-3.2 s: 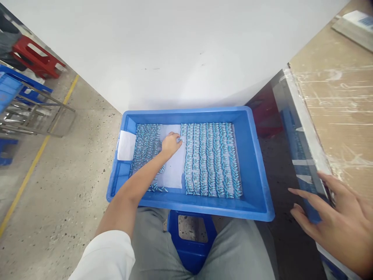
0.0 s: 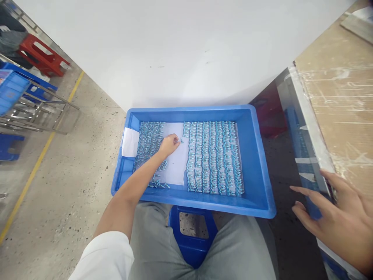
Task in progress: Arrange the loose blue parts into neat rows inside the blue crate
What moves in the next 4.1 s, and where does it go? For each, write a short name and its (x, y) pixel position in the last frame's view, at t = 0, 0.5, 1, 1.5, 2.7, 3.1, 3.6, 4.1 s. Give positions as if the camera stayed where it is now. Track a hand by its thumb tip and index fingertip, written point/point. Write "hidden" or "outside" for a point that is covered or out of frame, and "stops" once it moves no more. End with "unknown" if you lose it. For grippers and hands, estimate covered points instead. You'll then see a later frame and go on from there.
left hand: (179, 144)/(178, 141) (181, 143)/(182, 141) (182, 141)/(184, 133) (175, 137)/(176, 131) (179, 143)/(180, 141) (183, 142)/(183, 138) (169, 140)/(170, 137) (167, 147)/(168, 143)

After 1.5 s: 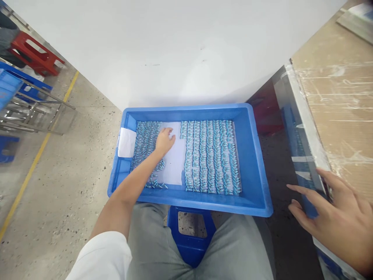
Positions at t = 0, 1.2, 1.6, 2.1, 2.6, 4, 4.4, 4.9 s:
small blue part: hidden hidden hidden hidden (164, 145) (182, 143) stops
left hand: (173, 137)/(173, 130) (176, 142)/(177, 140) (180, 141)/(181, 138) (166, 140)/(168, 136) (164, 146)/(166, 143) (176, 140)/(174, 136) (162, 149)/(165, 143) (169, 149)/(171, 149)

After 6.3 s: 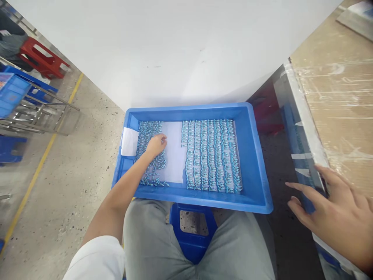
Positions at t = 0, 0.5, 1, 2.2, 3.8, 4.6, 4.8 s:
small blue part: hidden (163, 151) (177, 152) (184, 147) stops
left hand: (165, 142)/(167, 140) (162, 152)/(166, 151) (175, 152)/(177, 151) (183, 148)/(183, 144) (183, 149)/(182, 145) unknown

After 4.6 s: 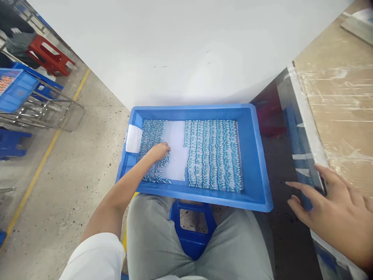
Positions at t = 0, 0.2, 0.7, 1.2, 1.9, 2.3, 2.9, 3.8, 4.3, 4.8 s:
small blue part: hidden (174, 150) (182, 150) (185, 149) (186, 150) (186, 150) hidden hidden hidden hidden
small blue part: hidden hidden hidden hidden hidden (169, 158) (173, 156) (184, 152) stops
small blue part: hidden hidden hidden hidden hidden hidden hidden hidden (167, 162) (175, 161)

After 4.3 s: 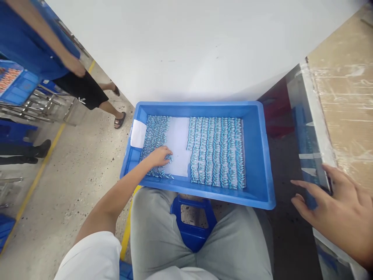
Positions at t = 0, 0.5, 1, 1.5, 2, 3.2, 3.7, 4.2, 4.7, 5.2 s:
small blue part: (170, 158) (178, 157) (186, 154) (186, 155) (188, 154) (187, 155) (187, 155) hidden hidden hidden
small blue part: hidden hidden hidden hidden hidden (174, 155) (185, 158) (187, 156) stops
left hand: (167, 159)/(172, 155) (178, 158)/(179, 155) (186, 157)/(186, 149) (186, 157)/(186, 151) (187, 154)/(186, 153) (170, 153)/(171, 153) (182, 159)/(184, 154) (185, 157)/(184, 150) (185, 153)/(188, 151) (188, 154)/(189, 156)

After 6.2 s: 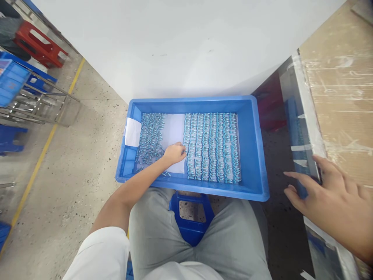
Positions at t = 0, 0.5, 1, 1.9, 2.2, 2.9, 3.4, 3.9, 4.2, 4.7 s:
small blue part: hidden (175, 149) (182, 149) (184, 151) (184, 151) (182, 155) stops
left hand: (184, 152)/(185, 152) (174, 149)/(177, 148) (182, 150)/(182, 150) (183, 150)/(181, 150) (184, 150)/(182, 150) (180, 155)/(177, 154) (181, 157)/(180, 155) (160, 152)/(166, 148) (163, 158)/(168, 158) (171, 157)/(173, 154)

